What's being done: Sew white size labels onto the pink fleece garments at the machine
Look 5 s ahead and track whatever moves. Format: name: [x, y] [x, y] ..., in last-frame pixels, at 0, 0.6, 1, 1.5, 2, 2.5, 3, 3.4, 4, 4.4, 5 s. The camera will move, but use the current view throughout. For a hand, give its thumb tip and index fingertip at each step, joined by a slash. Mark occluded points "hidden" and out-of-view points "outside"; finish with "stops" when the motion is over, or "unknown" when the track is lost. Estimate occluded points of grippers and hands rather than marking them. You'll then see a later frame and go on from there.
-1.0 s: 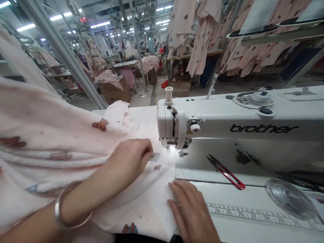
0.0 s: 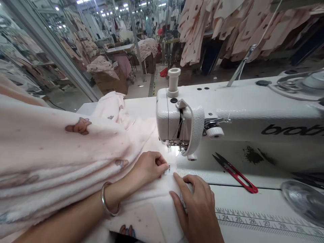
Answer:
small white size label: [169, 169] [168, 169] [169, 169] [168, 169] [169, 169] [169, 169] [169, 170] [169, 170] [169, 170] [165, 154] [163, 153]
pink fleece garment with bear print: [81, 159] [82, 158] [80, 161] [82, 158] [84, 158] [84, 157] [84, 158] [84, 158] [86, 157] [84, 150] [85, 150]
left hand: [169, 166]/[165, 169] [168, 165]/[166, 169] [143, 188]/[166, 177] [151, 184]/[171, 175] [147, 185]/[170, 177] [148, 185]/[170, 177] [150, 186]/[170, 177] [151, 186]/[170, 176] [145, 187]/[170, 176] [148, 165]/[170, 161] [149, 162]/[169, 158]
right hand: [175, 192]/[175, 175] [176, 191]/[175, 175] [177, 190]/[176, 176] [176, 191]/[176, 176] [177, 191]/[175, 176] [177, 192]/[176, 176] [177, 191]/[176, 176] [177, 191]/[176, 176] [194, 164]/[186, 159] [188, 164]/[175, 155] [187, 173]/[171, 156]

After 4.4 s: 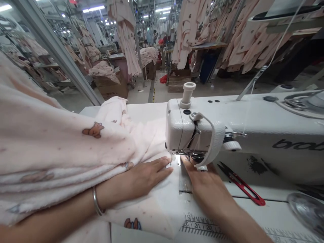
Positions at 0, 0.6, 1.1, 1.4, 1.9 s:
small white size label: [171, 163] [169, 162] [170, 162] [171, 160] [170, 155]
left hand: [153, 173]/[176, 171] [154, 171]/[175, 167] [156, 172]/[174, 167] [155, 171]/[174, 167] [162, 166]/[171, 160]
right hand: [194, 174]/[179, 163] [192, 183]/[175, 165] [200, 188]/[180, 167] [196, 185]/[177, 166] [198, 186]/[177, 165]

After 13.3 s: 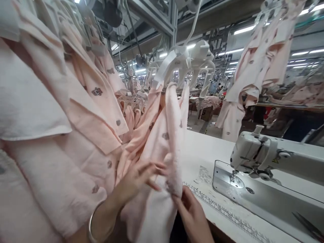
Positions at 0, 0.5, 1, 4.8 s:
pink fleece garment with bear print: [157, 162] [169, 169] [167, 174] [161, 154]
left hand: [158, 169]/[164, 168] [175, 186]/[172, 189] [150, 169]/[148, 169] [209, 177]/[210, 165]
right hand: [175, 196]/[175, 190] [181, 206]/[185, 195] [196, 218]/[192, 195] [227, 227]/[221, 214]

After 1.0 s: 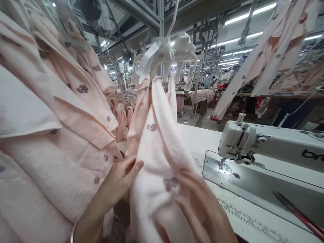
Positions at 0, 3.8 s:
pink fleece garment with bear print: [162, 165] [156, 147]
left hand: [140, 160]/[139, 160] [201, 165]/[202, 154]
right hand: [182, 198]/[180, 179] [214, 205]/[210, 196]

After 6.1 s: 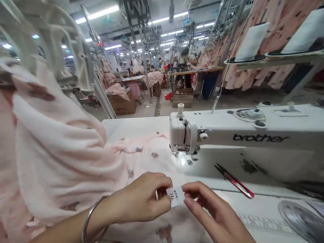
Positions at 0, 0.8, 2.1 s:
pink fleece garment with bear print: [89, 169] [112, 169] [126, 166]
small white size label: [175, 196] [170, 154] [177, 172]
left hand: [166, 199]/[162, 203] [167, 156]/[167, 157] [178, 171]/[174, 174]
right hand: [184, 196]/[183, 200] [185, 196]/[179, 183] [192, 191]/[183, 175]

